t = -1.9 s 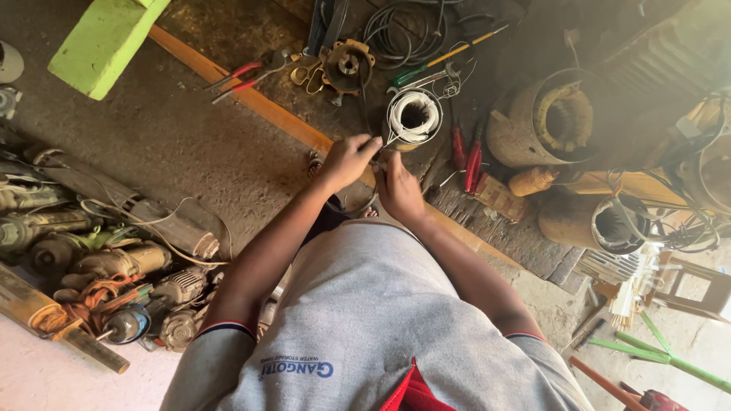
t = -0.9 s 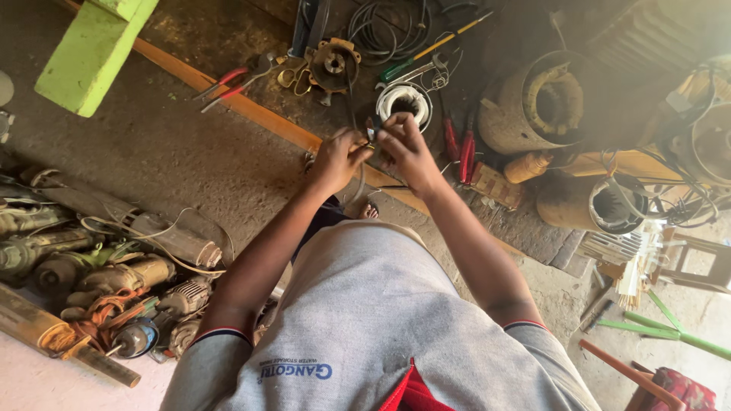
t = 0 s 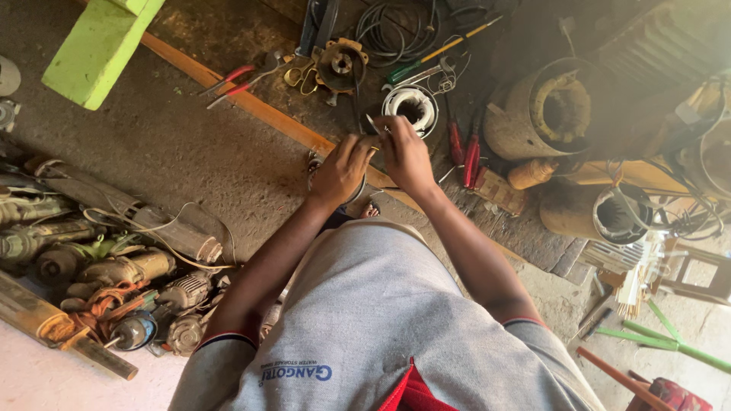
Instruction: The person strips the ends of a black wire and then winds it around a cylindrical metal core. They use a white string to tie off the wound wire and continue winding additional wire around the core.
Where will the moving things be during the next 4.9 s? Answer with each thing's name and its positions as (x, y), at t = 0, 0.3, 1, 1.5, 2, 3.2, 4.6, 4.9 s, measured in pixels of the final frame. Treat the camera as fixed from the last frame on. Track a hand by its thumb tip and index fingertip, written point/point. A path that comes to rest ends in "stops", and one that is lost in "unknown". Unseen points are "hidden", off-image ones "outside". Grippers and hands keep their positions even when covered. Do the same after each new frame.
cylindrical metal stator with white windings: (410, 111) (410, 111) (410, 111) (410, 111) (410, 111) (398, 114) (394, 119) (392, 118)
black electric cable: (363, 186) (363, 190) (368, 196) (375, 193) (373, 184) (276, 146) (365, 105) (371, 97)
left hand: (371, 154)/(371, 135) (375, 141)/(377, 128) (385, 130)/(379, 134) (393, 143)/(380, 143) (364, 139)/(366, 151) (398, 139)/(384, 99) (381, 133)/(391, 132) (388, 132)/(400, 120)
right hand: (384, 134)/(383, 123) (398, 153)/(399, 154) (395, 143)/(388, 141) (389, 202)/(384, 193) (450, 134)/(451, 120) (315, 154)/(317, 136) (423, 93)/(439, 73) (422, 92)/(432, 71)

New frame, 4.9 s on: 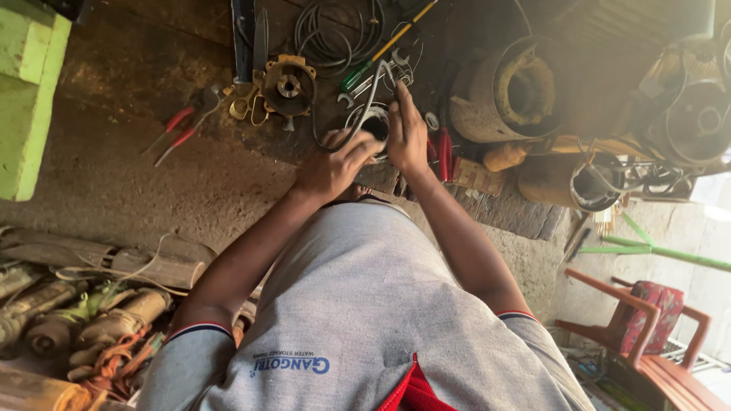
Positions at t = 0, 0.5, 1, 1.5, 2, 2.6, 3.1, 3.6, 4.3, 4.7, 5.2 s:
cylindrical metal stator with white windings: (371, 132) (374, 136) (369, 135) (372, 133) (374, 133) (373, 133) (382, 132) (377, 133) (360, 134) (352, 136) (348, 135)
black electric cable: (352, 131) (308, 94) (295, 177) (309, 145) (321, 109) stops
left hand: (373, 155)/(383, 142) (343, 80)/(349, 48) (336, 155)/(336, 141) (374, 158)/(366, 136) (372, 158)/(368, 147) (370, 151)/(365, 142) (362, 148)/(371, 145) (370, 162)/(364, 147) (358, 162)/(356, 148) (353, 167)/(348, 156) (351, 161)/(347, 154)
right hand: (397, 104)/(403, 80) (383, 114)/(391, 86) (384, 114)/(367, 102) (387, 109)/(373, 92) (396, 145)/(385, 132) (395, 145)/(390, 128) (388, 163)/(388, 148) (387, 159)/(382, 146) (369, 170)/(372, 147) (363, 166)/(356, 148) (352, 171)/(357, 148)

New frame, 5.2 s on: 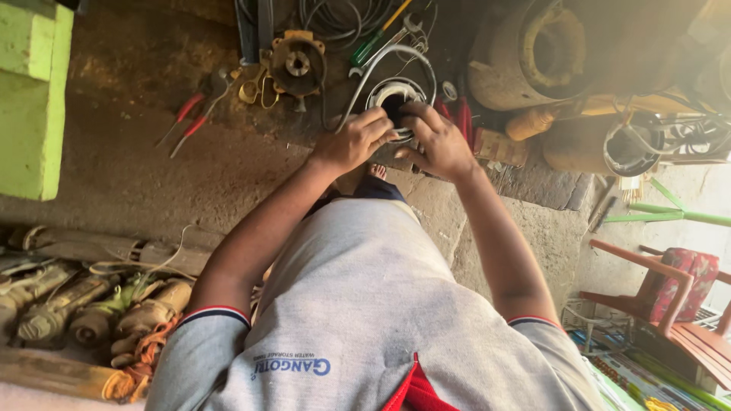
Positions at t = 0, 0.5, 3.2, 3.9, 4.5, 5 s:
cylindrical metal stator with white windings: (396, 108) (410, 107) (433, 70) stops
spool of white string: hidden hidden hidden (437, 168) (386, 122) (221, 53)
length of white string: hidden hidden hidden (476, 203) (428, 136) (368, 153)
left hand: (399, 136)/(392, 129) (404, 135)/(400, 124) outside (381, 190)/(389, 171) (338, 161)/(351, 155) (210, 90)/(209, 70)
right hand: (400, 147)/(405, 122) (407, 153)/(415, 115) (523, 121)/(523, 112) (488, 110)/(423, 95) (440, 161)/(430, 134) (474, 199)/(463, 204)

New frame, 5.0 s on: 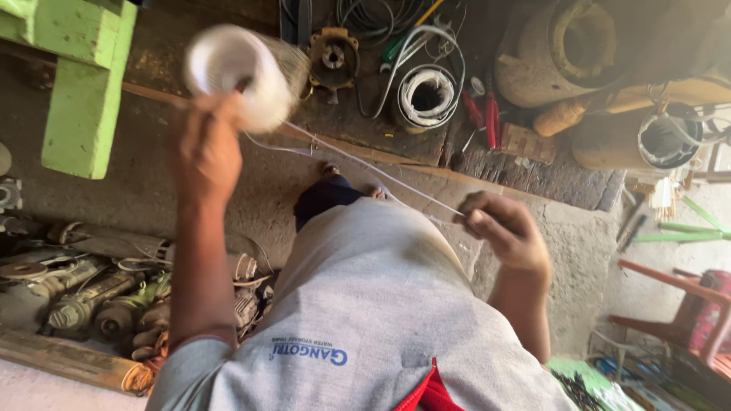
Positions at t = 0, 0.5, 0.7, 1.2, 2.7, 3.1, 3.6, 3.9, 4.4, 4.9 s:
cylindrical metal stator with white windings: (426, 98) (426, 98) (426, 98) (426, 98) (426, 98) (377, 65) (364, 48) (363, 51) (371, 64) (375, 69)
spool of white string: (242, 78) (191, 15) (190, 10) (189, 9) hidden hidden hidden hidden hidden hidden
length of white string: (377, 171) (397, 143) (395, 160) (453, 167) (328, 134) (275, 120) (255, 87) (249, 86) (250, 95) (252, 102)
left hand: (232, 110)/(231, 92) (195, 35)/(189, 20) (204, 35)/(200, 9) (366, 148)/(364, 146) (436, 143)/(429, 138) (394, 130)/(383, 101) (380, 130)/(369, 85) (383, 125)/(372, 81) (387, 126)/(383, 122) (389, 129)/(388, 121)
right hand: (482, 219)/(471, 224) (683, 264)/(660, 260) (606, 222)/(592, 222) (554, 204)/(546, 199) (452, 138)/(449, 124) (433, 89)/(431, 80) (399, 78)/(392, 55) (395, 94)/(388, 74) (403, 109)/(398, 94) (404, 118)/(400, 109)

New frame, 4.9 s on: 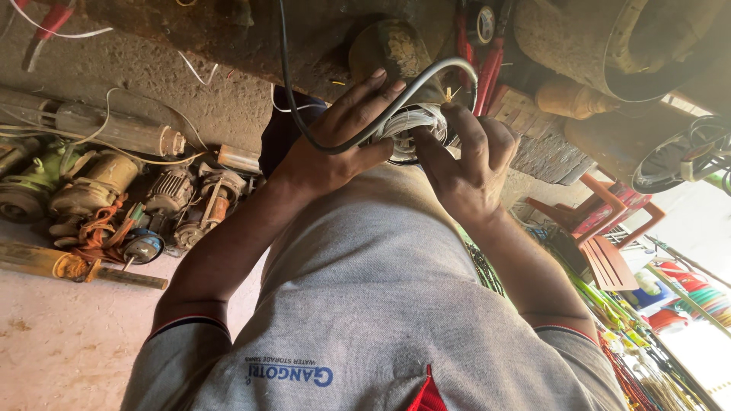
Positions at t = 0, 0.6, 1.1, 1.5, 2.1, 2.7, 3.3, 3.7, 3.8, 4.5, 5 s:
cylindrical metal stator with white windings: (407, 114) (403, 122) (394, 127) (397, 131) (396, 126) (396, 126) (394, 117) (412, 157) (412, 157) (406, 115) (412, 115)
length of white string: (207, 83) (208, 91) (210, 108) (220, 122) (228, 140) (244, 160) (245, 165) (274, 222) (250, 215) (263, 202) (240, 164)
left hand: (396, 151)/(397, 139) (395, 150)/(387, 146) (395, 155)/(396, 148) (398, 170)/(391, 140) (401, 157)/(386, 132) (405, 172)/(412, 163) (410, 168)/(418, 156) (389, 196)/(384, 202) (387, 202)/(375, 186) (398, 157)/(384, 123) (393, 159)/(402, 139)
right hand: (417, 141)/(417, 135) (416, 133)/(424, 110) (412, 133)/(413, 132) (412, 125)/(405, 111) (416, 125)/(413, 121) (413, 116)/(403, 118) (408, 120)/(400, 124) (412, 226)/(413, 214) (427, 225)/(422, 214) (498, 269)/(502, 265) (451, 152)/(458, 146)

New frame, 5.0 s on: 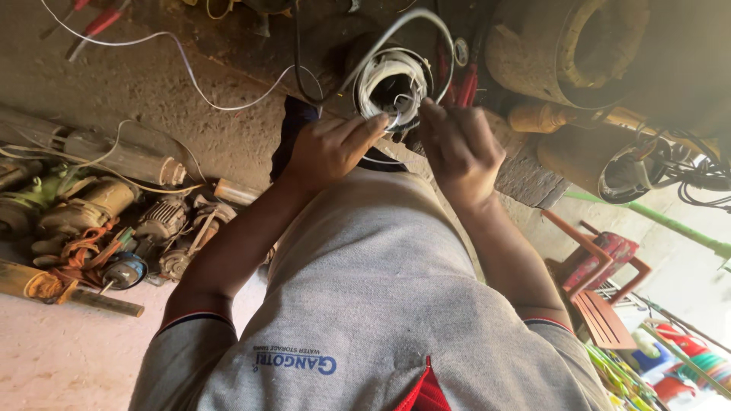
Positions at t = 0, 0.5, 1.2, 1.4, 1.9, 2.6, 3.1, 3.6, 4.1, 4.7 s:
cylindrical metal stator with white windings: (392, 89) (393, 89) (393, 85) (393, 89) (371, 86) (369, 88) (371, 84) (366, 76) stops
length of white string: (234, 108) (234, 89) (234, 91) (232, 98) (239, 121) (228, 113) (241, 129) (253, 135) (266, 140) (268, 139)
left hand: (376, 134)/(383, 113) (373, 139)/(390, 122) (370, 139)/(389, 120) (371, 139)/(390, 122) (376, 135)/(377, 117) (369, 129)/(360, 117) (370, 136)/(377, 125) (382, 133)/(386, 121) (384, 130)/(390, 121) (393, 123)/(385, 112)
right hand: (424, 113)/(429, 100) (412, 111)/(416, 101) (411, 125)/(410, 108) (411, 121)/(406, 104) (394, 91)/(399, 92) (388, 90)/(388, 87) (395, 87)/(392, 86) (391, 88)/(381, 94) (382, 84)/(380, 87) (384, 83)/(377, 84)

